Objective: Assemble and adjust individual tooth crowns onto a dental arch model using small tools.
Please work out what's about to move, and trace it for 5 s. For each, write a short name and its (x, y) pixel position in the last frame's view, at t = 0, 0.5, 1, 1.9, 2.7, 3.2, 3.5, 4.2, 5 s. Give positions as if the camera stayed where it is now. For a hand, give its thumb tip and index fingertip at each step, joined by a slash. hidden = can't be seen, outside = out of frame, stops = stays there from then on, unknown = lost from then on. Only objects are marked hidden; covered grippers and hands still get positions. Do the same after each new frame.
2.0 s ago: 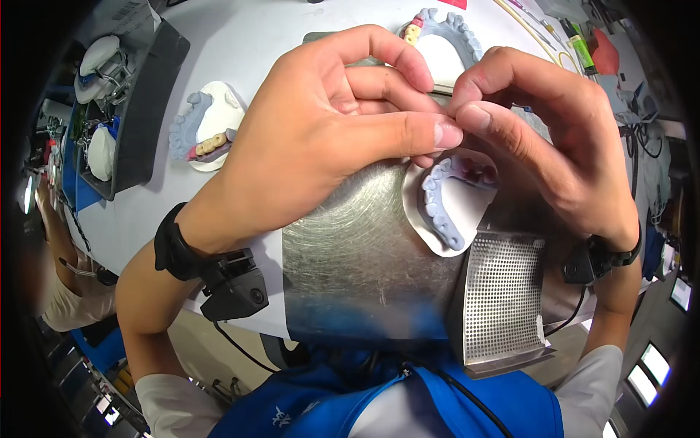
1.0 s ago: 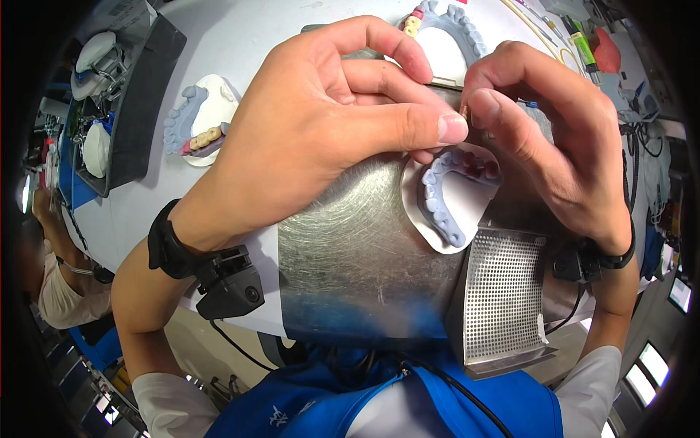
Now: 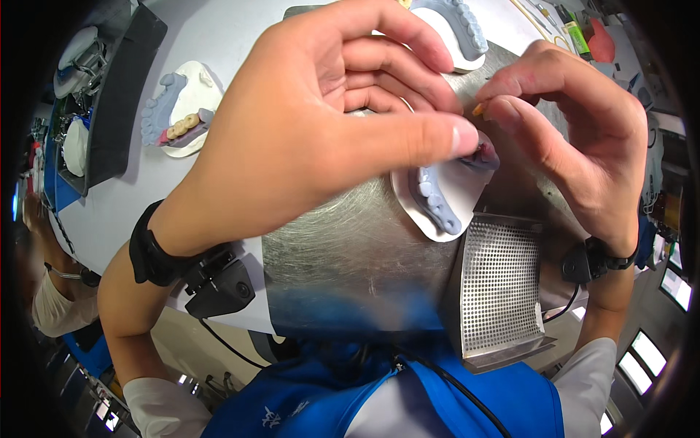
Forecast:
blue dental arch model with white base and pink gum: (446, 189) (446, 185) (453, 185) (448, 195) (449, 196) (450, 194) (437, 192) (429, 195) (447, 196)
small gold implant abutment: (479, 109) hidden hidden hidden (464, 171) hidden hidden hidden hidden
ivory tooth crown: hidden (495, 115) (495, 115) (495, 115) (495, 115) (494, 111) (471, 148) (448, 157) (468, 160)
small blue screwdriver: hidden (507, 85) (507, 85) (507, 85) (507, 85) (507, 85) (507, 85) (507, 85) (561, 130)
left hand: (470, 126)/(452, 68) (468, 201)/(470, 101) (467, 189)/(484, 90) (428, 240)/(473, 158) (429, 248)/(483, 128) (423, 246)/(471, 149) (426, 240)/(474, 101) (418, 235)/(457, 125) (430, 241)/(471, 151)
right hand: (508, 116)/(501, 101) (507, 156)/(499, 138) (512, 157)/(507, 139) (523, 137)/(510, 102) (541, 119)/(535, 91) (514, 133)/(509, 106) (495, 173)/(489, 143) (484, 174)/(475, 146) (572, 146)/(573, 117)

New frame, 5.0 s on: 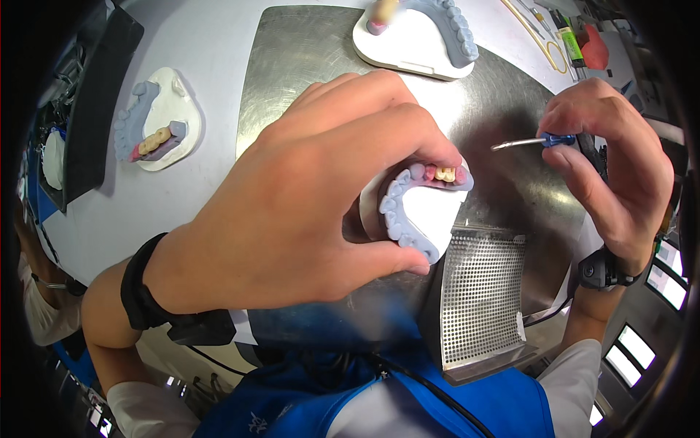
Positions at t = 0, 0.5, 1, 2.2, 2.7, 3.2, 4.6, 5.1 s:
blue dental arch model with white base and pink gum: (423, 209) (420, 209) (424, 214) (462, 221) (433, 223) (428, 218) (430, 209) (411, 205)
ivory tooth crown: (445, 174) (444, 173) (449, 179) (476, 214) hidden hidden (457, 172) (443, 176)
small blue screwdriver: (546, 140) (532, 159) (490, 99) (492, 48) (492, 48) (492, 48) (508, 159) (459, 157)
tiny dark screw: (499, 147) (481, 131) (463, 117) (525, 159) (488, 193) hidden hidden hidden
left hand: (405, 254)/(448, 164) (393, 231)/(436, 155) (394, 252)/(445, 166) (419, 245)/(473, 186) (409, 240)/(464, 162) (414, 258)/(450, 159) (411, 246)/(449, 162) (399, 237)/(426, 171)
right hand: (556, 156)/(559, 127) (551, 176)/(550, 142) (509, 130)/(504, 104) (541, 166)/(580, 166) (505, 207)/(528, 168) (496, 194)/(518, 146) (566, 165)/(543, 134) (490, 173)/(504, 124)

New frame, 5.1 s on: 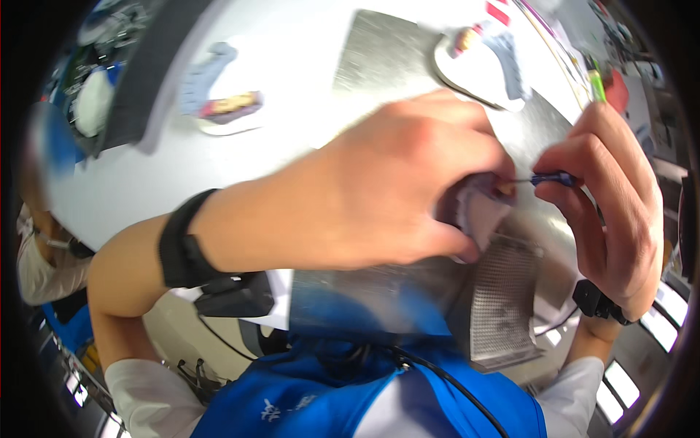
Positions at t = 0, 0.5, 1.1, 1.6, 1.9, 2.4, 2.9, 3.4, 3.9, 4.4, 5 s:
blue dental arch model with white base and pink gum: (478, 212) (479, 214) (490, 218) (491, 216) (488, 215) (485, 216) (490, 214) (491, 215) (485, 211) (470, 231) (477, 229)
ivory tooth crown: (509, 192) (501, 194) (517, 196) (515, 192) (513, 192) (512, 193) (515, 194) (517, 192) (512, 192) (484, 219) (490, 212)
small blue screwdriver: (541, 180) (543, 179) (570, 196) (563, 178) (558, 183) (556, 183) (566, 191) (550, 190) (551, 193) (545, 187) (535, 187)
left hand: (462, 238)/(496, 186) (473, 255)/(502, 191) (474, 257)/(519, 187) (469, 249)/(513, 182) (468, 249)/(510, 182) (467, 250)/(513, 183) (466, 246)/(508, 180) (462, 246)/(499, 178) (462, 245)/(504, 184) (482, 260)/(509, 198) (487, 269)/(485, 206)
right hand: (545, 195)/(559, 160) (535, 239)/(542, 167) (532, 238)/(558, 192) (541, 213)/(560, 173) (532, 246)/(550, 174) (543, 242)/(546, 180) (533, 250)/(552, 191) (546, 208)/(555, 174) (543, 214)/(555, 183) (547, 182)/(566, 161) (546, 168)/(558, 157)

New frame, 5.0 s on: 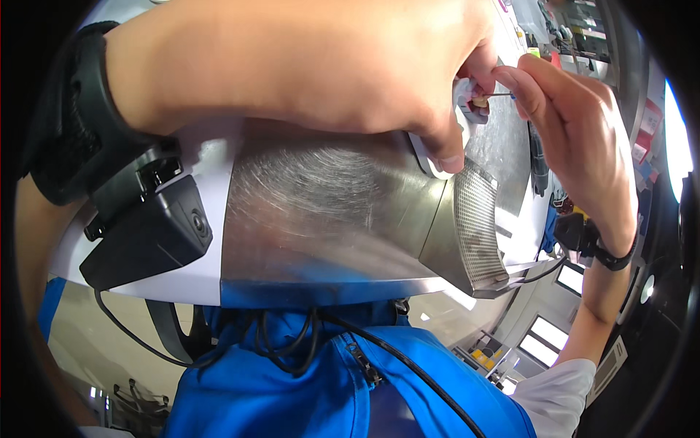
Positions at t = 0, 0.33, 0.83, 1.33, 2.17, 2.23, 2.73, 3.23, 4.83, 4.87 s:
blue dental arch model with white base and pink gum: (465, 120) (474, 109) (471, 112) (469, 110) (492, 107) (482, 114) (451, 110) (443, 132) (456, 122) (455, 122)
ivory tooth crown: (480, 101) (490, 97) (485, 92) (484, 90) (511, 90) (499, 97) (475, 91) hidden (481, 102) (479, 104)
small blue screwdriver: (509, 94) (528, 84) (522, 84) (522, 83) (555, 82) (555, 98) (531, 83) (507, 103) (525, 94) (525, 94)
left hand: (491, 154)/(464, 104) (480, 158)/(473, 93) (480, 146)/(494, 74) (466, 165)/(493, 87) (507, 166)/(526, 97) (493, 165)/(514, 97) (428, 137)/(488, 80) (446, 184)/(468, 118) (446, 155)/(482, 102) (444, 156)/(481, 103)
right hand: (513, 83)/(519, 80) (522, 73)/(532, 73) (508, 81)/(520, 72) (518, 84)/(522, 72) (551, 97)/(557, 80) (550, 103)/(555, 88) (506, 85)/(508, 83) (503, 123)/(526, 118) (519, 110)/(532, 97) (520, 107)/(532, 96)

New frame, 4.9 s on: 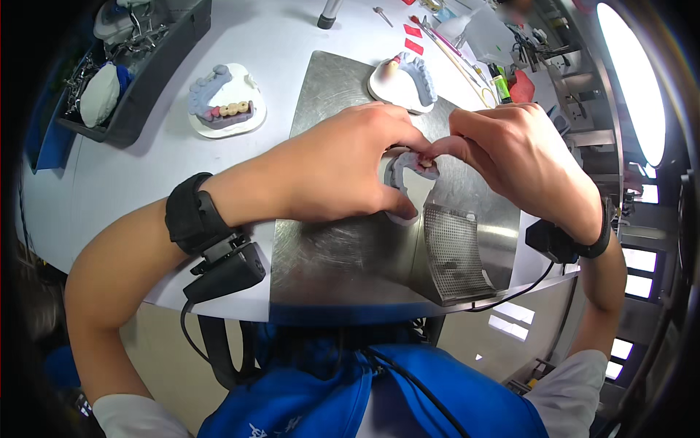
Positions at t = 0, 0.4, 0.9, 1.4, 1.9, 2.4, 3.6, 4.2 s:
blue dental arch model with white base and pink gum: (410, 182) (414, 175) (418, 179) (412, 176) (400, 175) (398, 177) (448, 161) (397, 168)
ivory tooth crown: (425, 162) (428, 158) (428, 160) (424, 159) (410, 160) (407, 162) (449, 145) (406, 155)
small blue screwdriver: (464, 139) (467, 138) (472, 136) (464, 135) (466, 136) (460, 141) (455, 130) (466, 121)
left hand: (406, 208)/(429, 160) (402, 197)/(426, 157) (401, 196)/(425, 155) (404, 195)/(417, 157) (405, 203)/(432, 155) (399, 189)/(412, 163) (571, 250)/(570, 191) (430, 199)/(450, 161)
right hand: (460, 152)/(469, 138) (468, 153)/(471, 135) (459, 152)/(467, 134) (468, 142)/(466, 123) (467, 142)/(470, 126) (462, 144)/(465, 131) (454, 130)/(465, 123) (456, 134)/(464, 120)

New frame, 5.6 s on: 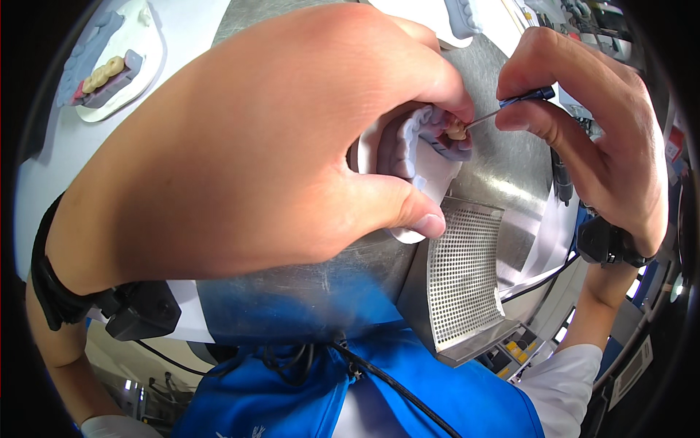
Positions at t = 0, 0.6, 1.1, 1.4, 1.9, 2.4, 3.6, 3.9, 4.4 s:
blue dental arch model with white base and pink gum: (420, 160) (421, 170) (431, 184) (422, 207) (432, 205) (441, 181) (436, 184) stops
ivory tooth crown: (456, 131) hidden hidden hidden hidden (478, 159) (501, 98) (491, 76) (462, 64)
small blue screwdriver: (512, 101) (512, 110) (490, 136) (507, 145) (518, 143) (530, 141) (535, 62) (549, 62) (532, 93)
left hand: (306, 190)/(375, 107) (339, 211)/(409, 125) (410, 217)/(477, 138) (366, 234)/(445, 143) (436, 241)/(507, 166) (429, 216)/(470, 146) (466, 140)/(509, 73) (471, 95)/(489, 40) (447, 68)/(464, 45)
right hand: (515, 121)/(529, 90) (509, 126)/(529, 104) (509, 127)/(534, 124) (507, 162)/(532, 136) (509, 153)/(525, 147) (511, 173)/(531, 139) (535, 84)/(485, 102) (520, 77)/(499, 88) (505, 86)/(507, 91)

